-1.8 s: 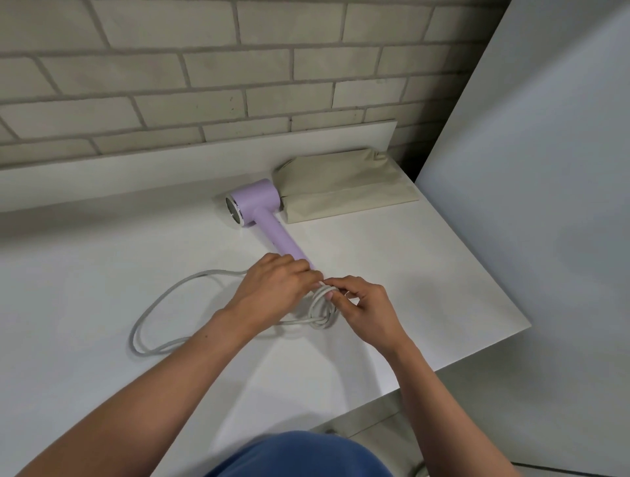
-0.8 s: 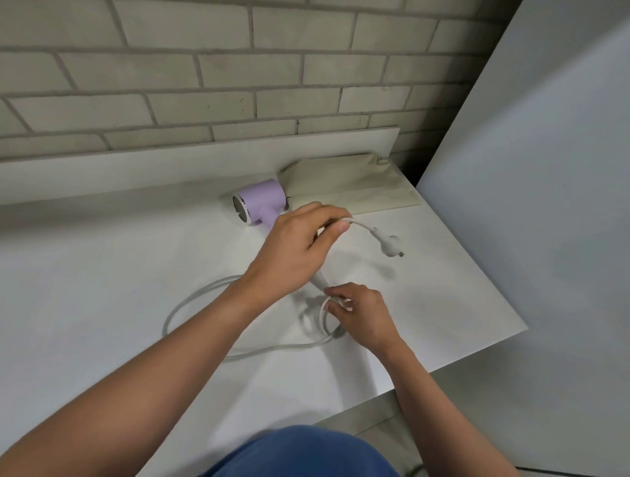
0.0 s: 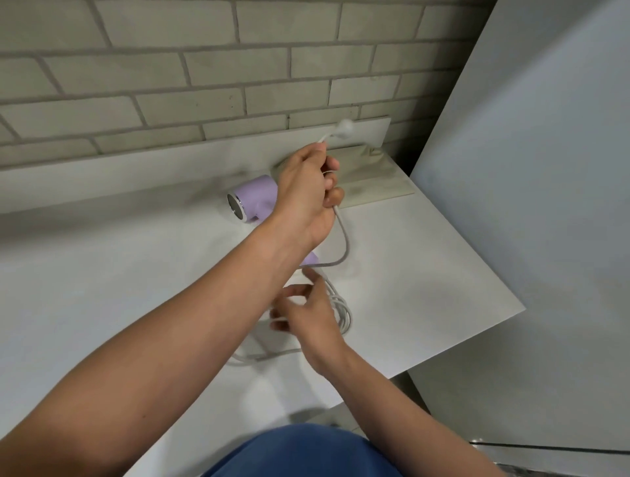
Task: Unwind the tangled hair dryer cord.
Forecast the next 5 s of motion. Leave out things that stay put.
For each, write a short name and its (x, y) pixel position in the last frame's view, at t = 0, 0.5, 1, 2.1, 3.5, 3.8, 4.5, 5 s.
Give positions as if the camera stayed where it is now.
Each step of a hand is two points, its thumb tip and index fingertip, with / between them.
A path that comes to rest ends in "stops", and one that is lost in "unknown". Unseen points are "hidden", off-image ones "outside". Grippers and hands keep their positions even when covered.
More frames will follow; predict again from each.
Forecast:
grey power cord with plug: (335, 300) (336, 293) (350, 300) (339, 302) (325, 297) (317, 294) (314, 297) (316, 288)
left hand: (322, 157)/(327, 148) (328, 165)/(332, 160) (385, 199)/(382, 205) (317, 346)/(318, 336) (302, 309)/(302, 301) (302, 306)/(305, 295) (296, 308)/(299, 306) (281, 296)/(284, 293)
right hand: (263, 290)/(299, 268) (362, 261)/(349, 267) (434, 273)/(423, 272) (364, 313)/(354, 299) (345, 296)/(343, 295) (325, 300)/(327, 298) (318, 304)/(315, 303) (336, 282)/(340, 280)

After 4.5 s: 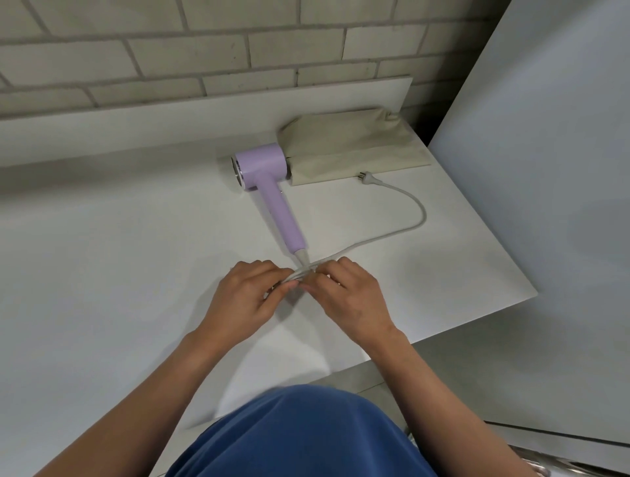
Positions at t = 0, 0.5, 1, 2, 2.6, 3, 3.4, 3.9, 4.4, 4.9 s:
grey power cord with plug: (310, 268) (312, 259) (309, 258) (315, 248) (314, 258) (317, 256) (312, 257) (310, 255) (309, 250) (321, 255)
left hand: (289, 278)/(293, 276) (273, 265)/(278, 262) (283, 268)/(291, 267) (295, 247)/(306, 258) (273, 244)/(286, 257) (276, 250)/(293, 255) (274, 245)/(289, 254) (278, 248)/(292, 257) (284, 243)/(299, 247) (304, 261)/(310, 258)
right hand: (314, 276)/(311, 274) (333, 254)/(337, 252) (307, 267)/(306, 266) (320, 262)/(313, 247) (345, 234)/(346, 223) (302, 259)/(292, 251) (332, 216)/(335, 208) (306, 255)/(295, 247) (328, 217)/(327, 211) (353, 231)/(326, 196)

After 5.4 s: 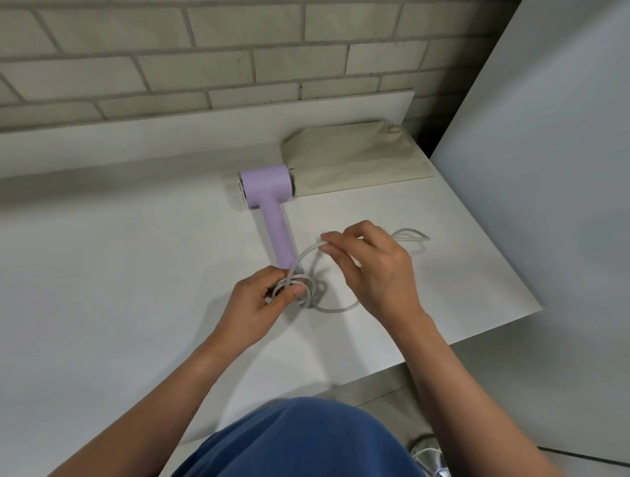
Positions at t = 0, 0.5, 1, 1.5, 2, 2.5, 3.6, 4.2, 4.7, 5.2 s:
grey power cord with plug: (315, 279) (330, 262) (322, 276) (319, 274) (317, 275) (320, 276) (347, 276) (342, 277) (339, 283) (346, 283)
left hand: (302, 285)/(304, 285) (305, 283)/(309, 288) (299, 286)/(302, 283) (302, 297)/(296, 283) (296, 294)/(295, 292) (281, 284)/(287, 287) (275, 303)/(271, 314) (296, 340)/(295, 336) (258, 302)/(270, 301) (265, 287)/(278, 305)
right hand: (331, 239)/(331, 232) (320, 272)/(294, 265) (341, 229)/(336, 221) (311, 250)/(311, 245) (308, 262)/(290, 255) (355, 220)/(349, 215) (358, 272)/(356, 247) (299, 304)/(284, 293) (343, 278)/(345, 268) (351, 325)/(360, 315)

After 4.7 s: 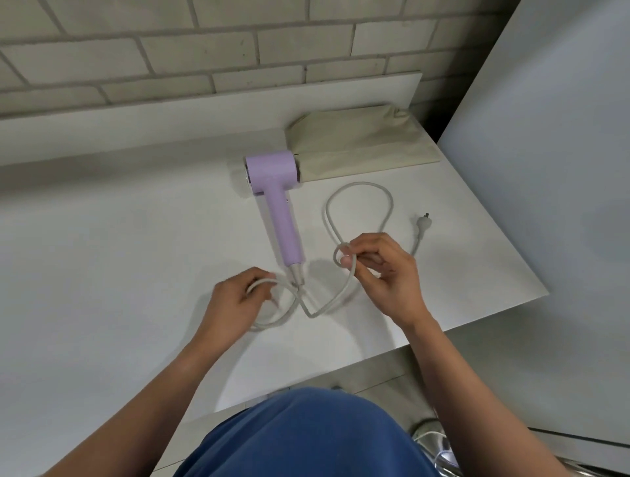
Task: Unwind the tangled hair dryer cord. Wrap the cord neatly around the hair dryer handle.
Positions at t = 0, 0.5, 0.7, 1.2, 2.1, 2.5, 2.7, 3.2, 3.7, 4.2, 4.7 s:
grey power cord with plug: (345, 266) (351, 265) (354, 269) (348, 263) (355, 244) (356, 233) (355, 233) (345, 226) (376, 244) (380, 257) (392, 262)
left hand: (264, 285)/(276, 284) (272, 267)/(285, 285) (282, 287)/(293, 299) (286, 357)/(284, 357) (286, 292)/(292, 280) (284, 308)/(293, 287) (291, 312)/(304, 288) (316, 307)/(315, 299) (311, 320)/(313, 289) (310, 341)/(305, 342) (216, 273)/(253, 241)
right hand: (349, 261)/(350, 251) (357, 308)/(365, 298) (353, 295)/(355, 299) (364, 259)/(352, 258) (354, 269)/(362, 260) (332, 197)/(346, 190) (332, 195)/(355, 193) (418, 138)/(403, 140) (468, 243)/(456, 251) (314, 319)/(283, 302) (327, 300)/(324, 304)

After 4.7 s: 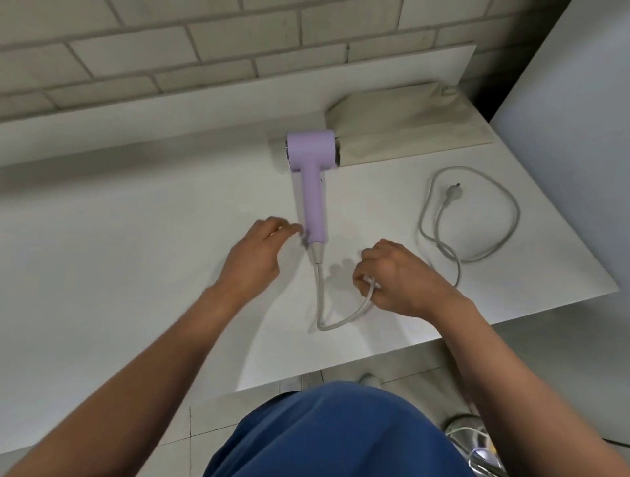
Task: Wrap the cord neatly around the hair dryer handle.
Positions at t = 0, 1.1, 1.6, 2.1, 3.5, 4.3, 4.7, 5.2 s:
purple hair dryer: (311, 172) (269, 179) (243, 177) (232, 174) (220, 182) (220, 174) (205, 171) (229, 177)
grey power cord with plug: (438, 249) (410, 248) (399, 218) (403, 209) (415, 200) (423, 185) (398, 202) (387, 203)
left hand: (259, 255)/(294, 225) (304, 203)/(314, 194) (307, 191)/(331, 174) (323, 232)/(321, 195) (306, 189)/(336, 178) (309, 187)/(330, 154) (306, 200)/(299, 147) (329, 203)/(328, 146)
right hand: (367, 285)/(365, 290) (345, 229)/(342, 227) (340, 165)/(345, 164) (348, 139)/(368, 141) (337, 164)/(329, 165) (347, 187)/(340, 185) (327, 233)/(317, 227) (332, 151)/(327, 149)

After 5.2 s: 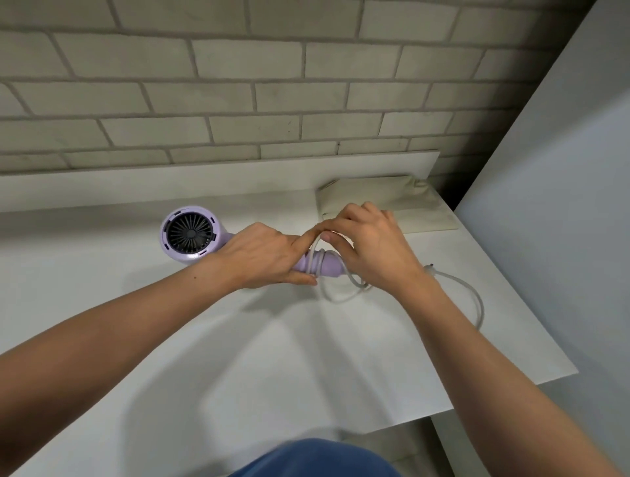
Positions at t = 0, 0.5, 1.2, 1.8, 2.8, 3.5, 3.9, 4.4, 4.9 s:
purple hair dryer: (230, 246) (222, 246) (232, 251) (239, 240) (255, 259) (262, 251) (270, 258) (286, 260) (300, 271)
grey power cord with plug: (372, 280) (373, 278) (396, 280) (397, 278) (396, 306) (408, 298) (409, 294) (409, 302) (411, 302)
left hand: (320, 276)/(322, 227) (313, 276)/(320, 203) (318, 287)/(323, 211) (321, 273)/(336, 186) (241, 273)/(233, 220) (250, 260)/(236, 212) (259, 264)/(236, 222) (277, 262)/(257, 222) (290, 272)/(273, 229)
right hand: (326, 233)/(321, 229) (331, 260)/(314, 231) (321, 279)/(312, 244) (339, 269)/(331, 236) (327, 306)/(323, 273) (351, 287)/(345, 289) (326, 305)/(320, 304) (352, 279)/(356, 285) (366, 269)/(359, 261)

